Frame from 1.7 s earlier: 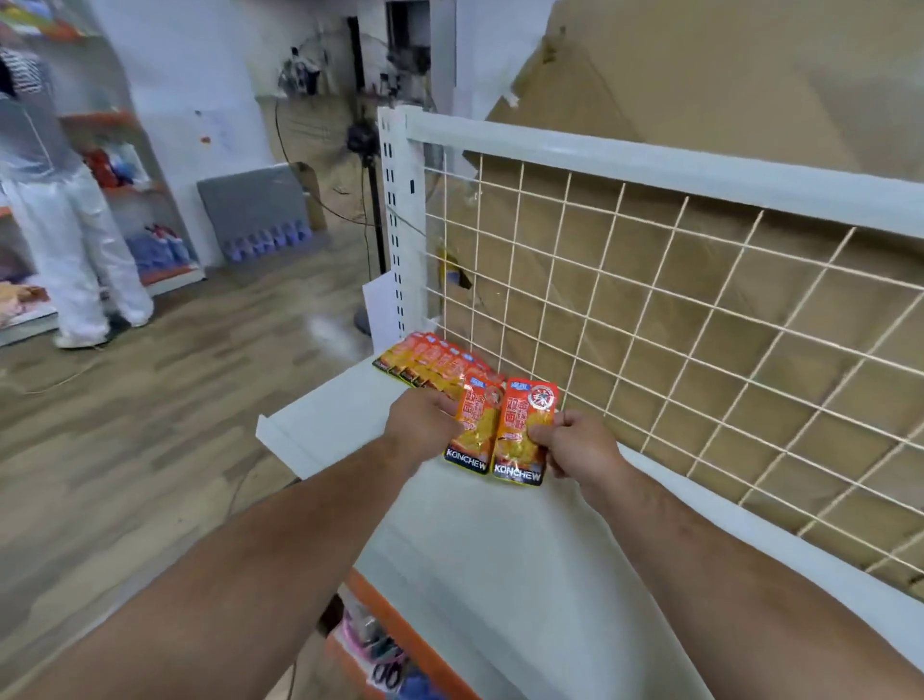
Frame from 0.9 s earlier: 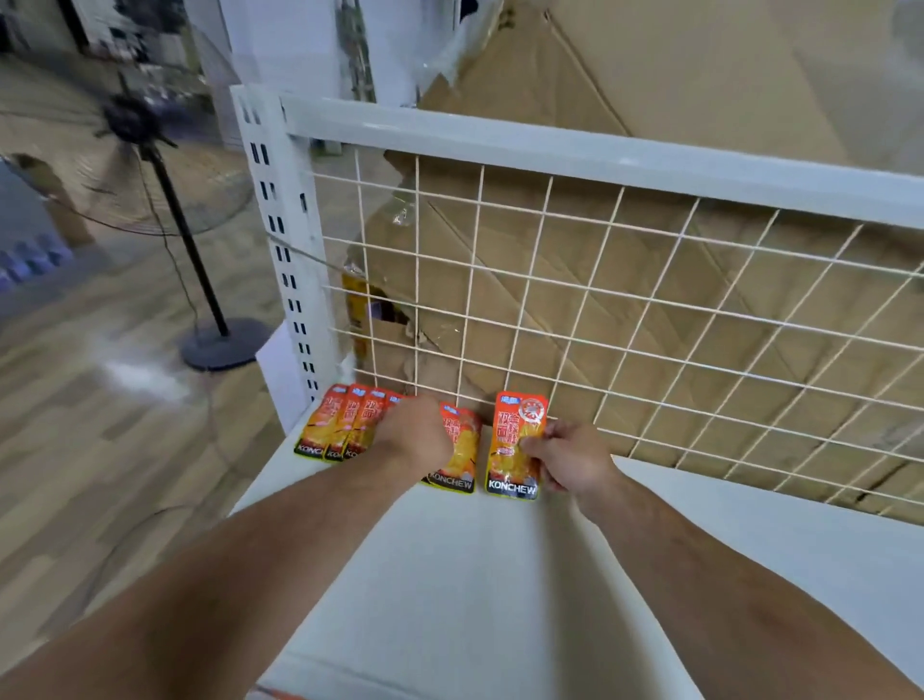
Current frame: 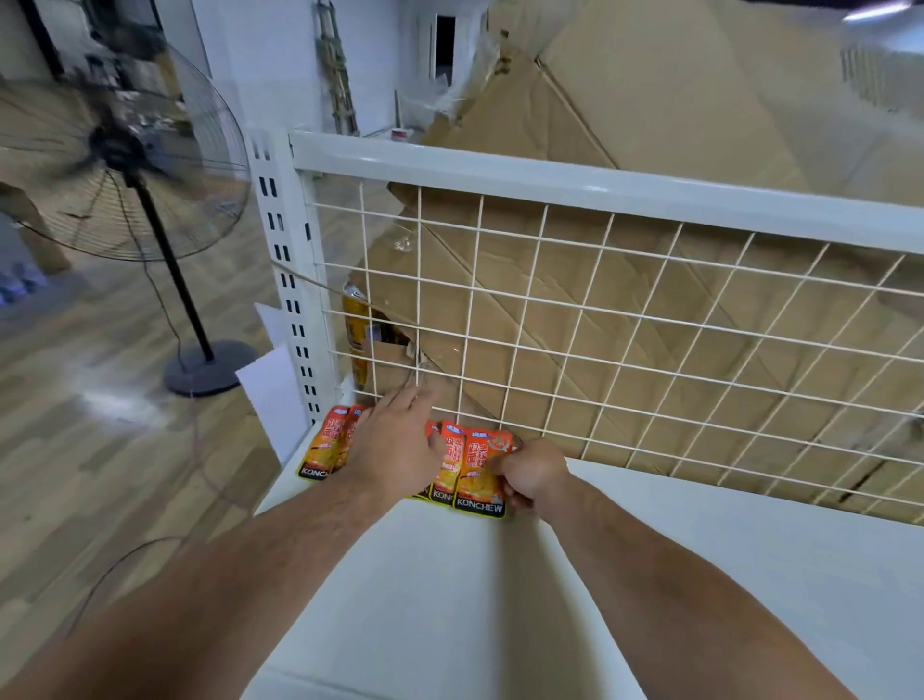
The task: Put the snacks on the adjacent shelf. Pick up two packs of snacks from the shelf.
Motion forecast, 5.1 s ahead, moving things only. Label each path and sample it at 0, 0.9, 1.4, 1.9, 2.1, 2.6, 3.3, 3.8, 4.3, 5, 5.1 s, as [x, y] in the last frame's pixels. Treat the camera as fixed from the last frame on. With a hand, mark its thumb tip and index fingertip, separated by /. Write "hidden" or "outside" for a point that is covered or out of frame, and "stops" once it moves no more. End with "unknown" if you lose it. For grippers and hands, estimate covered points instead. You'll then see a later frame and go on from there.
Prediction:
red and yellow snack pack: [446, 465] [446, 447] [457, 465] [469, 484] [469, 484] hidden hidden hidden hidden hidden hidden
red and yellow snack pack: [482, 471] [470, 472] [465, 466] [460, 460] stops
left hand: [437, 426]/[434, 379] [457, 436]/[451, 392] [573, 484]/[574, 442] [915, 669]/[876, 584] outside outside outside outside outside outside outside
right hand: [499, 471]/[504, 480] [476, 455]/[495, 458] [583, 516]/[603, 464] [923, 698]/outside outside outside outside outside outside outside outside

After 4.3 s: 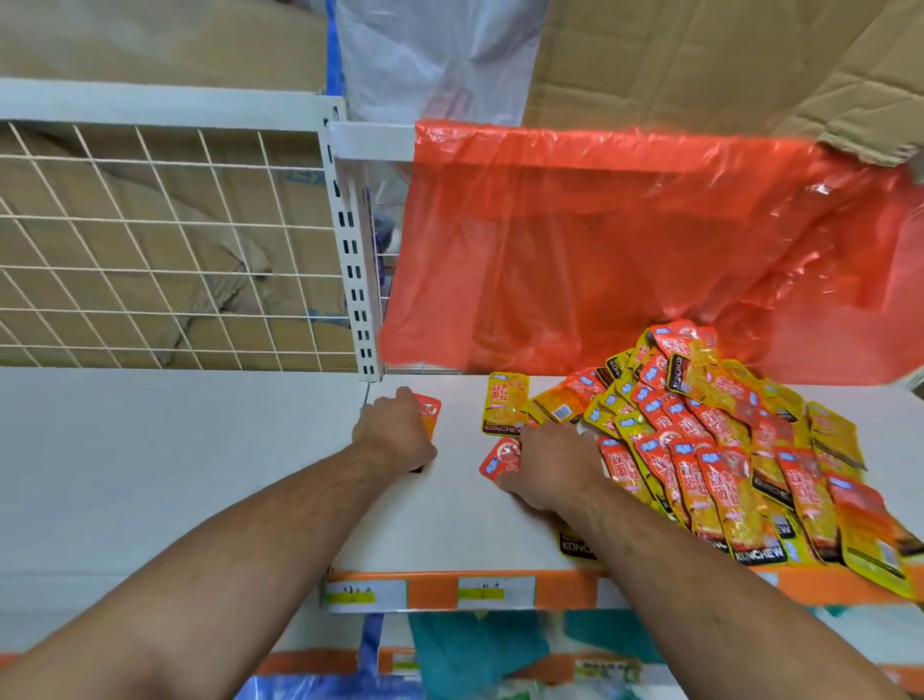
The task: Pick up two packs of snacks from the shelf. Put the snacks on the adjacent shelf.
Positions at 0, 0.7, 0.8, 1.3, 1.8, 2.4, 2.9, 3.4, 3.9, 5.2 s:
red and yellow snack pack: [424, 423] [390, 442] [362, 444] [145, 476] outside outside outside outside outside outside
red and yellow snack pack: [504, 460] [455, 441] [430, 437] [240, 453] outside outside outside outside outside outside
left hand: [429, 452]/[403, 409] [374, 456]/[370, 450] [347, 460]/[339, 455] [100, 507]/[93, 492] outside outside outside outside outside outside
right hand: [498, 473]/[525, 443] [452, 458]/[451, 447] [423, 455]/[423, 442] [205, 473]/[217, 456] outside outside outside outside outside outside

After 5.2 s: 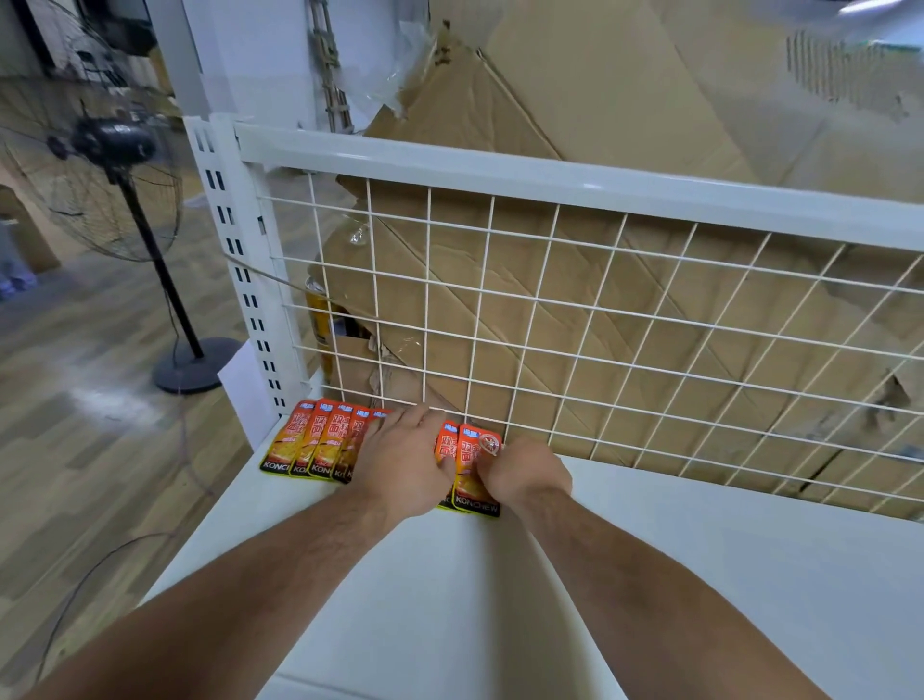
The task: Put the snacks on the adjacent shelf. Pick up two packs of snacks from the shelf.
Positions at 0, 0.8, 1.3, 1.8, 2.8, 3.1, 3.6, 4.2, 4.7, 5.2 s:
red and yellow snack pack: [476, 469] [464, 454] stops
left hand: [452, 447]/[444, 404] [727, 571]/[716, 513] outside outside outside outside outside outside outside outside
right hand: [491, 455]/[504, 460] [743, 604]/[771, 541] outside outside outside outside outside outside outside outside

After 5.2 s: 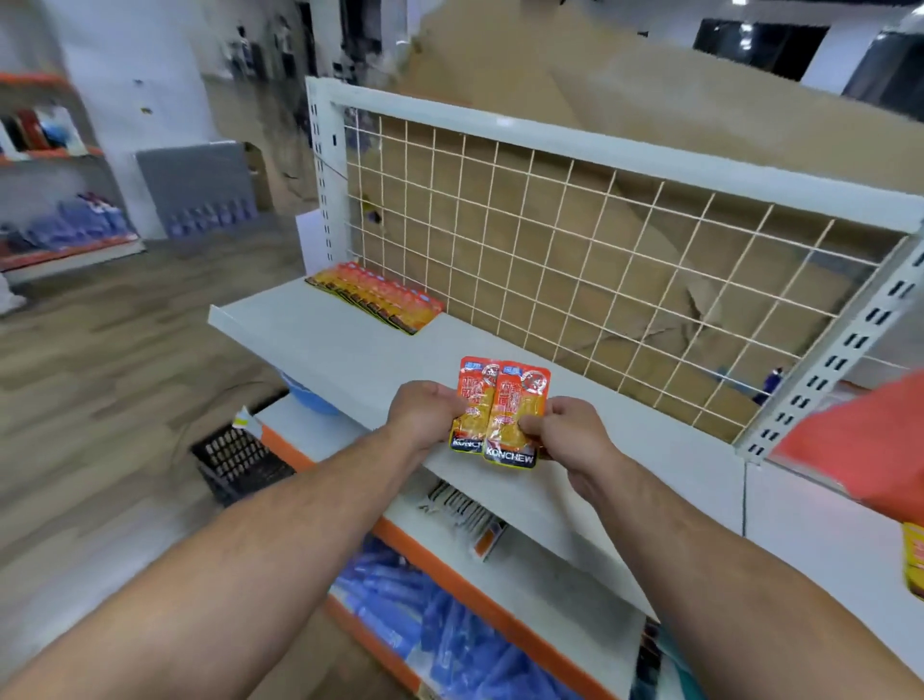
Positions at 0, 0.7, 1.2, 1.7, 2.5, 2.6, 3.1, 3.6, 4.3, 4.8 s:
red and yellow snack pack: [474, 406] [426, 312] [403, 288] [400, 284] [385, 271] [384, 269] [391, 281] [399, 294] hidden hidden
red and yellow snack pack: [517, 414] [469, 345] [458, 331] [456, 337] [440, 332] [441, 333] [439, 327] stops
left hand: [465, 405]/[464, 410] [425, 324]/[419, 323] [408, 307]/[405, 308] [412, 301]/[412, 298] [409, 287]/[415, 275] [411, 288]/[417, 276] [468, 328]/[487, 312] [612, 444]/[635, 417] outside outside
right hand: [522, 427]/[530, 424] [466, 343]/[471, 347] [451, 329]/[451, 326] [449, 331]/[451, 326] [440, 318]/[446, 326] [440, 318]/[447, 326] [475, 348]/[507, 329] [618, 467]/[673, 453] outside outside

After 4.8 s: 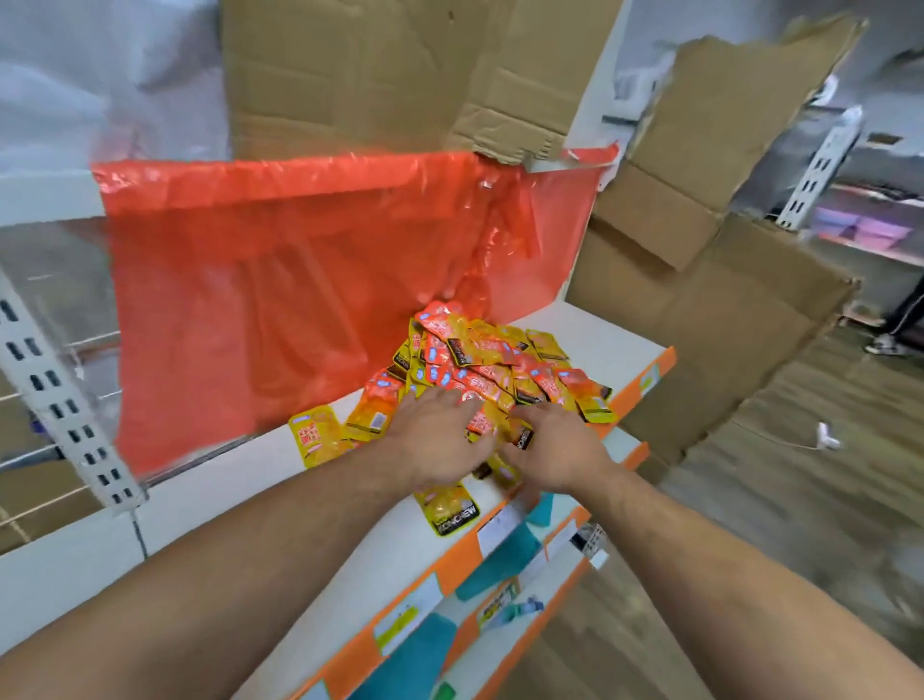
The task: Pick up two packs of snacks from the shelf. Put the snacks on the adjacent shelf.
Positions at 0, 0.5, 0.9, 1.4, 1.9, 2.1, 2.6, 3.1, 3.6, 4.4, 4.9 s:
red and yellow snack pack: hidden [508, 349] [500, 349] [486, 348] [444, 349] [426, 367] [280, 497] outside hidden hidden hidden
red and yellow snack pack: hidden [534, 360] [523, 353] [513, 350] [486, 321] [448, 358] [322, 449] outside outside outside outside
left hand: [491, 435]/[479, 400] [503, 364]/[493, 344] [490, 361]/[469, 350] [480, 364]/[452, 349] [425, 368]/[429, 362] [413, 390]/[410, 381] [260, 536]/[254, 531] outside unknown
right hand: [496, 444]/[512, 412] [526, 379]/[541, 364] [521, 370]/[532, 343] [510, 355]/[530, 353] [492, 321]/[492, 314] [457, 358]/[452, 346] [335, 464]/[337, 451] outside outside outside outside

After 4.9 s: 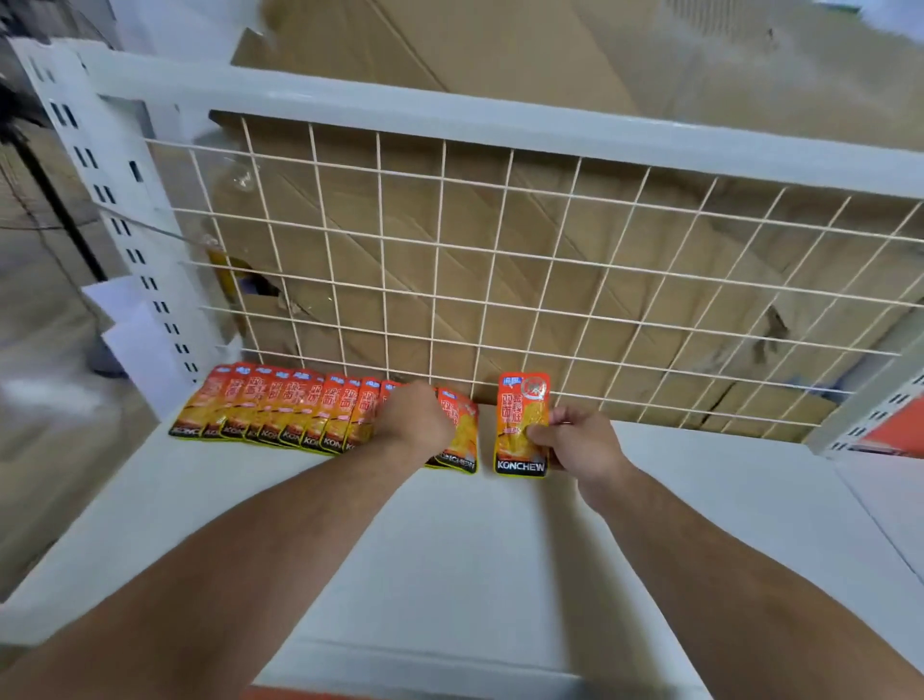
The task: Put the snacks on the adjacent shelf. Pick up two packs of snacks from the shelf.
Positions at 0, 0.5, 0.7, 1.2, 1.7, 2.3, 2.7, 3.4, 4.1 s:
red and yellow snack pack: [521, 423] [513, 439] [489, 431] [480, 432] [477, 432] [477, 432] [477, 432] hidden hidden
left hand: [438, 422]/[431, 417] [444, 409]/[431, 404] [441, 393]/[424, 373] [429, 397]/[409, 371] [492, 426]/[487, 384] [813, 535]/[790, 468] outside outside outside
right hand: [527, 434]/[544, 426] [518, 444]/[530, 436] [494, 438]/[507, 433] [490, 431]/[499, 433] [502, 442]/[511, 407] [832, 566]/[866, 508] outside outside outside

